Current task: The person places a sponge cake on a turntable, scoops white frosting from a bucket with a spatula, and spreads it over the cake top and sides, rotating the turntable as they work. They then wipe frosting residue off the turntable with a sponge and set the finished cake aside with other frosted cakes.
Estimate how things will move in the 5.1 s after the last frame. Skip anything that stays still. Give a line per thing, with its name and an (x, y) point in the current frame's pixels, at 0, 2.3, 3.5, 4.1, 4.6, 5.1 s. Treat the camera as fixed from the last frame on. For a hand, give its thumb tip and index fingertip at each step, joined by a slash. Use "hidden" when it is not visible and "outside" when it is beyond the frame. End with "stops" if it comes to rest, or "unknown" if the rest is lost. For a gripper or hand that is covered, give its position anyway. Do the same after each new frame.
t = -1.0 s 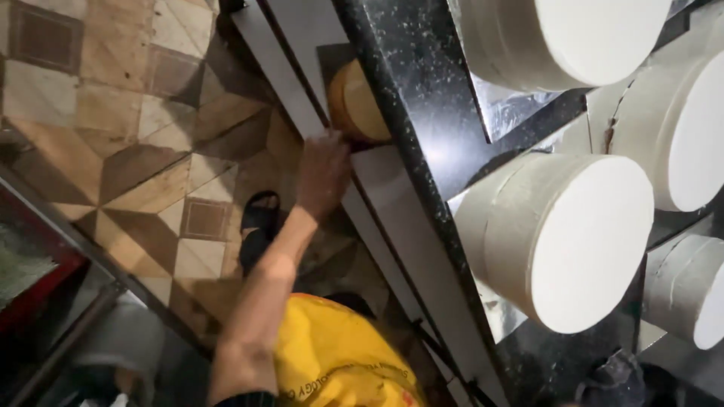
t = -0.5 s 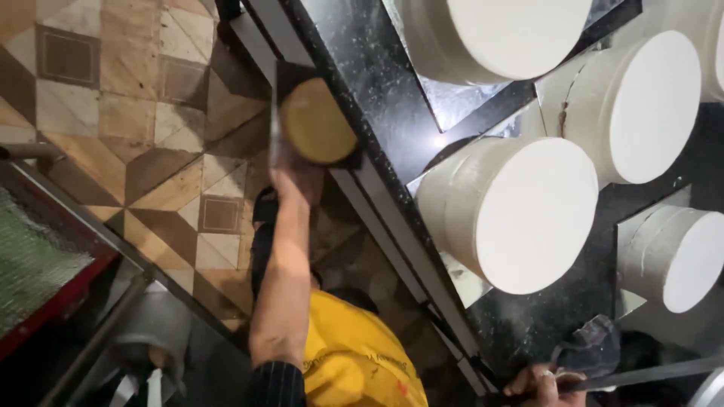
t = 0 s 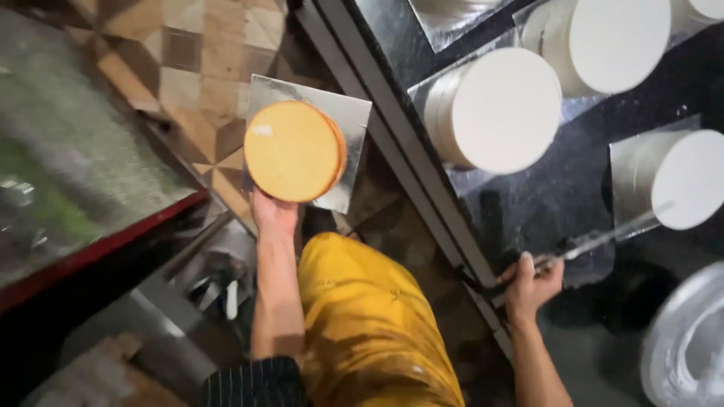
round sponge cake: (294, 151) hidden (543, 244) (469, 226) (516, 193) (574, 221)
square silver cake board: (311, 142) hidden (561, 244) (478, 229) (525, 194) (585, 222)
long metal icing spatula: (588, 243) (552, 310) (668, 337) (647, 312) (634, 317) (638, 315)
round metal turntable: (690, 339) (690, 339) (690, 339) (690, 339) (690, 339) (681, 293)
right hand: (527, 253)/(533, 263) (538, 338)/(546, 331) (639, 358)/(634, 357) (640, 351)/(635, 346) (626, 351)/(619, 350) (635, 348)/(631, 349)

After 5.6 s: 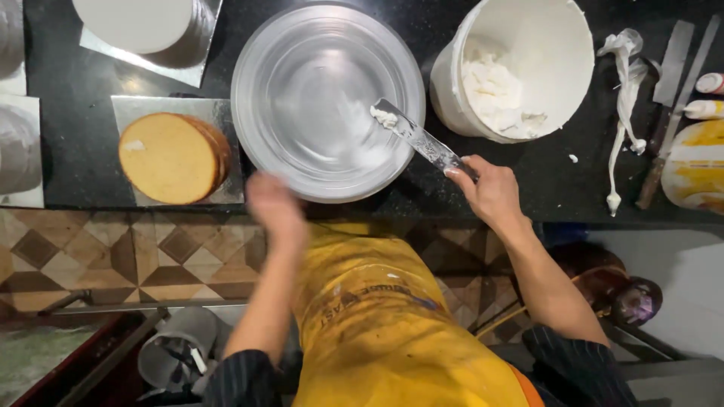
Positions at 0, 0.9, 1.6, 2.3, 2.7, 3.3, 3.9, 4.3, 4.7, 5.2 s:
round sponge cake: (173, 158) (173, 158) (236, 183) (123, 218) (255, 165) (409, 144) (419, 143) (412, 139) (378, 120) (358, 110)
square silver cake board: (178, 151) (178, 151) (230, 182) (116, 216) (243, 155) (146, 235) (181, 196) (170, 137) stops
long metal icing spatula: (421, 141) (363, 166) (325, 195) (305, 224) (360, 185) (453, 199) (455, 199) (450, 194) (416, 179) (396, 173)
round metal turntable: (328, 104) (328, 104) (328, 104) (328, 104) (328, 104) (328, 104) (328, 104) (328, 104) (356, 115) (350, 113)
left hand: (309, 190)/(316, 194) (187, 217)/(183, 210) (205, 177)/(227, 179) (144, 241)/(162, 214) (227, 189)/(245, 169) (140, 251)/(137, 236) (182, 219)/(188, 209) (219, 193)/(192, 183) (307, 175)/(287, 152) (359, 169)/(347, 123)
right hand: (448, 172)/(461, 164) (392, 200)/(405, 196) (359, 225)/(362, 227) (372, 247)/(340, 229) (373, 197)/(378, 198) (450, 206)/(451, 211) (454, 205)/(454, 209) (447, 202)/(448, 208) (420, 188)/(425, 190) (404, 183)/(421, 179)

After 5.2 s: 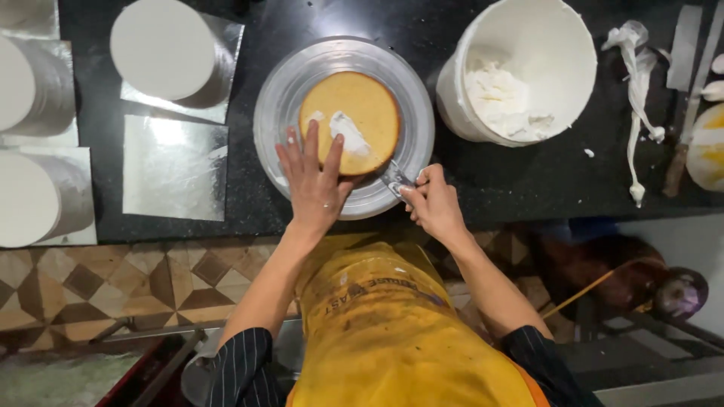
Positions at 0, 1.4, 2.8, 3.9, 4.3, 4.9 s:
round sponge cake: (350, 124) (345, 128) (393, 137) (358, 126) stops
long metal icing spatula: (397, 181) (454, 175) (521, 231) stops
round metal turntable: (344, 128) (338, 128) (389, 139) (350, 132) (341, 124) (391, 160)
left hand: (359, 180)/(341, 137) (322, 213)/(329, 218) (352, 111)/(335, 79) (283, 140)/(296, 140) (359, 219)/(366, 210) (326, 218)/(328, 219)
right hand: (405, 190)/(422, 184) (449, 163)/(452, 148) (429, 131)/(441, 96) (474, 180)/(488, 130) (470, 183)/(476, 126) (435, 150)/(436, 102)

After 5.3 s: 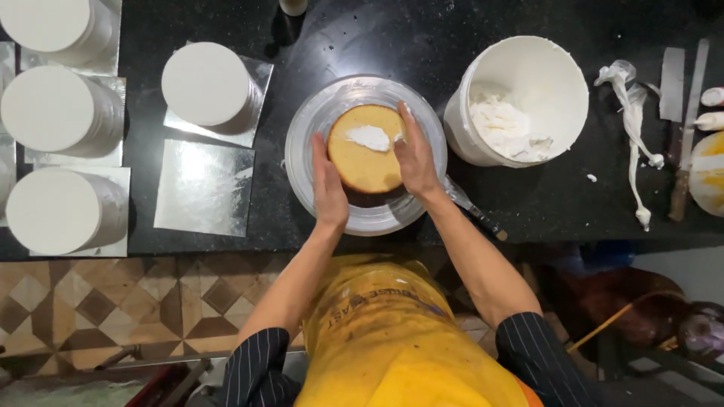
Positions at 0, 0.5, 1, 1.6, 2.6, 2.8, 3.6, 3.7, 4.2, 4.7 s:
round sponge cake: (368, 150) (376, 150) (349, 85) stops
round metal turntable: (365, 156) (365, 156) (367, 156) (348, 94) stops
dark wiping cloth: hidden hidden hidden hidden hidden hidden (291, 317) (286, 322) (283, 307) (284, 289)
left hand: (328, 161)/(317, 136) (345, 161)/(323, 135) (302, 113)/(301, 116) (368, 254)/(374, 237) (323, 183)/(312, 155) (327, 178)/(323, 160) (267, 331)/(258, 320) (264, 324)/(262, 317) (272, 293)/(277, 267) (270, 297)/(276, 273)
right hand: (397, 137)/(403, 103) (409, 148)/(412, 106) (447, 148)/(453, 107) (441, 178)/(439, 129) (439, 200)/(421, 144) (415, 198)/(337, 174) (278, 307)/(275, 305) (283, 323)/(278, 307) (265, 333)/(253, 297) (275, 301)/(272, 282)

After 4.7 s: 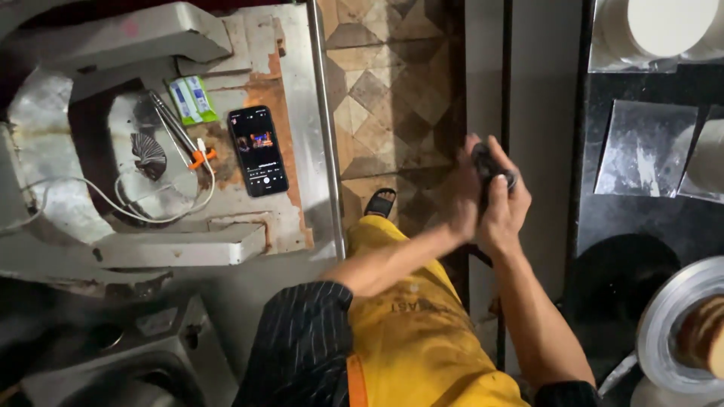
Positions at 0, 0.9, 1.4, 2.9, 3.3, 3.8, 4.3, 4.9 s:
long metal icing spatula: (617, 375) (617, 375) (619, 278) outside outside (659, 372) outside outside
dark wiping cloth: (491, 170) (536, 128) hidden hidden hidden hidden hidden outside
left hand: (476, 154)/(481, 135) (504, 92)/(522, 83) (591, 206)/(613, 194) outside outside outside (681, 241)/(689, 236) (681, 287)/(690, 273)
right hand: (499, 179)/(493, 149) (571, 256)/(586, 254) (548, 294)/(554, 293) (649, 355)/(644, 343) (653, 402)/(667, 400) (595, 351)/(594, 345) outside outside

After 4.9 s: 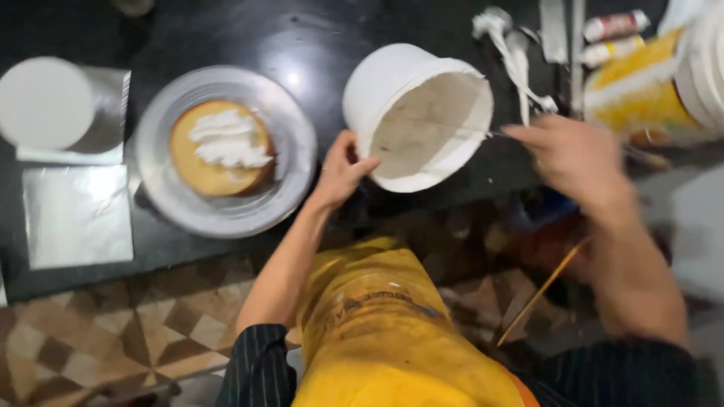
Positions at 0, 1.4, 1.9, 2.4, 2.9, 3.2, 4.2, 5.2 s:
long metal icing spatula: (481, 132) (288, 166) (307, 175) (301, 173) (309, 158) (316, 146) (309, 152) (316, 171)
round metal turntable: (225, 151) (241, 165) (261, 160) (255, 161) (253, 156) (257, 155) (251, 153) (250, 154)
white frosting bucket: (419, 118) (404, 95) stops
left hand: (375, 160)/(365, 148) (244, 240)/(254, 235) (269, 238)/(278, 245) (262, 238)/(270, 238) (270, 238)/(277, 238) (249, 236)/(256, 237) (264, 241)/(273, 249) (294, 250)/(295, 258)
right hand: (523, 144)/(500, 128) (343, 181)/(316, 164) (357, 182)/(339, 162) (351, 195)/(334, 176) (351, 191)/(328, 179) (359, 178)/(346, 157) (348, 193)/(328, 179) (368, 195)/(349, 175)

